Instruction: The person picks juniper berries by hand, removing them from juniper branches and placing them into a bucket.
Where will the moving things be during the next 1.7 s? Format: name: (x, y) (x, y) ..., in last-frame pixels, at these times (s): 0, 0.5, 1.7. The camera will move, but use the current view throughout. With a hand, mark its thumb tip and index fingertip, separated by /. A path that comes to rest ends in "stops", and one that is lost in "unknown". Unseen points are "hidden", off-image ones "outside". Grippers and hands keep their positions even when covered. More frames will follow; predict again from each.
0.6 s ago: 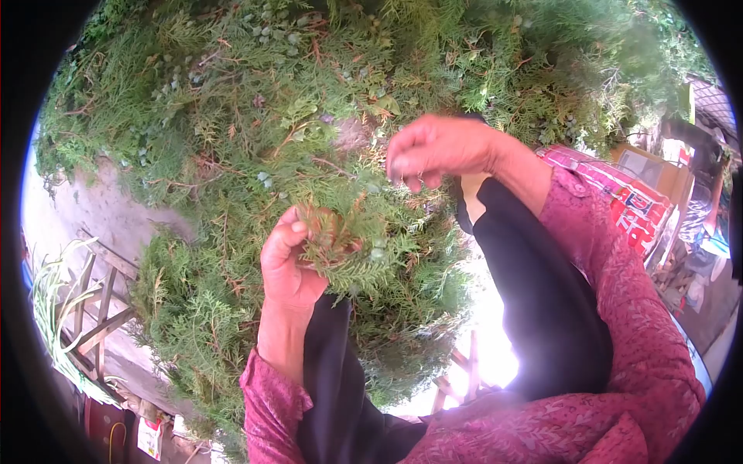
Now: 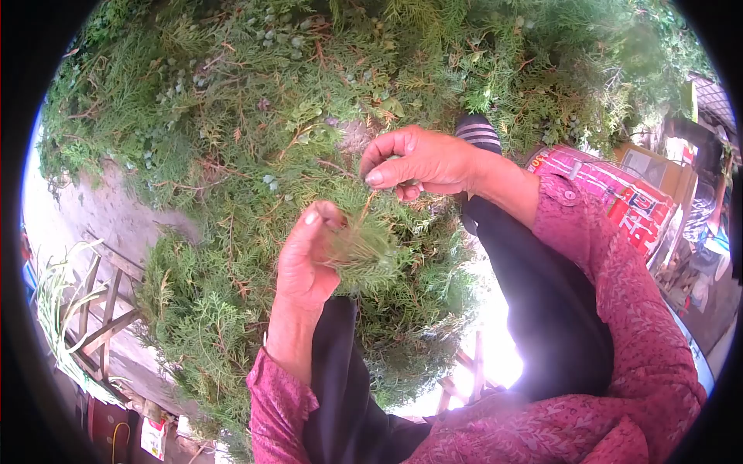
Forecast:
small green juniper sprig: (361, 246) (378, 255) outside
left hand: (318, 220)/(337, 203) (386, 244)/(390, 244) outside
right hand: (371, 181)/(366, 182) (375, 218)/(374, 206) (637, 463)/(641, 448)

